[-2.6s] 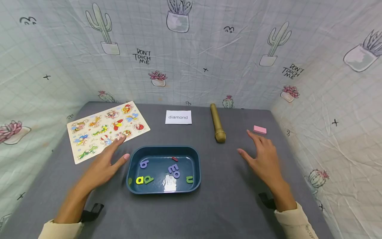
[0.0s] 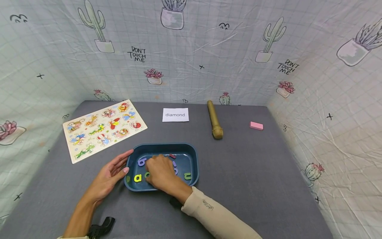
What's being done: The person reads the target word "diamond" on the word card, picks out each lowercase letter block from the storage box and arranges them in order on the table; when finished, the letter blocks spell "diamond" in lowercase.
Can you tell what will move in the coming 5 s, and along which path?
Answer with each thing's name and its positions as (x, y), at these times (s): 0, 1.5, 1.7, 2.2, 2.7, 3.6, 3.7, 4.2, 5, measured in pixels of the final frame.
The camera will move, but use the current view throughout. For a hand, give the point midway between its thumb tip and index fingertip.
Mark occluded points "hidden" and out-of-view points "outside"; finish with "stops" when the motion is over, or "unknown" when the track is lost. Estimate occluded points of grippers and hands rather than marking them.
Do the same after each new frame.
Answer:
green letter d block: (148, 175) (158, 167) (165, 163) (179, 154) (194, 149) (206, 147) stops
right hand: (145, 178) (156, 170) (162, 166) (178, 154) (192, 150) (205, 147) (205, 148) (206, 151) (203, 147)

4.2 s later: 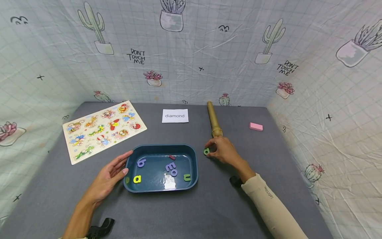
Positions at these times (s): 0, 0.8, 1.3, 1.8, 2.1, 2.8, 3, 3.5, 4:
red letter i block: (172, 157) (172, 157) (172, 157) (172, 157) (172, 157) (172, 158) (170, 159) (166, 163) (164, 164)
right hand: (205, 152) (202, 149) (190, 148) (178, 155) (173, 159) (170, 162) (169, 162) (165, 166) (162, 165)

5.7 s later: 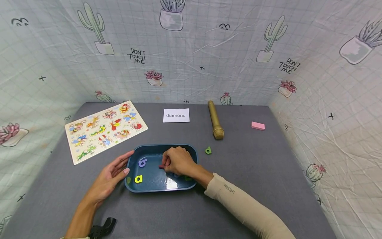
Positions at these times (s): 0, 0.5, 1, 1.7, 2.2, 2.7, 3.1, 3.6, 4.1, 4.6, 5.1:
red letter i block: (162, 167) (166, 159) (169, 163) (169, 163) (168, 164) (168, 167) (166, 171) (163, 170) stops
right hand: (163, 167) (166, 161) (175, 157) (165, 165) (165, 164) (167, 165) (164, 169) stops

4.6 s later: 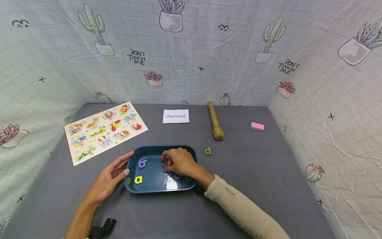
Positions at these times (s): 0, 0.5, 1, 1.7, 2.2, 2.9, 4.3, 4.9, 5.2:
red letter i block: (164, 165) (164, 168) (161, 171) (164, 160) (179, 151) (205, 146) (213, 151) stops
right hand: (161, 166) (162, 168) (163, 170) (165, 162) (180, 156) (206, 149) (213, 152) stops

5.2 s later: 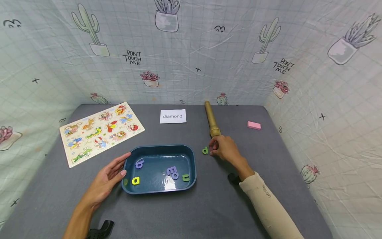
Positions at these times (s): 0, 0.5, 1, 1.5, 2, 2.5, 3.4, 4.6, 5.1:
yellow letter a block: (135, 181) (135, 181) (135, 181) (135, 181) (135, 181) (135, 181) (135, 181) (137, 177) (143, 173)
right hand: (209, 151) (204, 147) (187, 156) (174, 169) (160, 173) (146, 180) (133, 183) (134, 179) (141, 175)

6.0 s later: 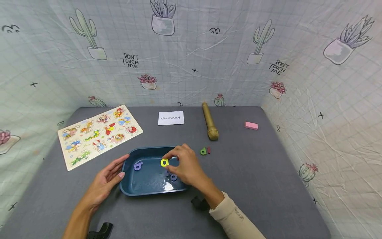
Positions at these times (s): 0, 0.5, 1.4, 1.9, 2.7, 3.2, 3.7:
yellow letter a block: (165, 163) (179, 155) (204, 149) (213, 150) stops
right hand: (163, 164) (177, 157) (203, 151) (212, 151) stops

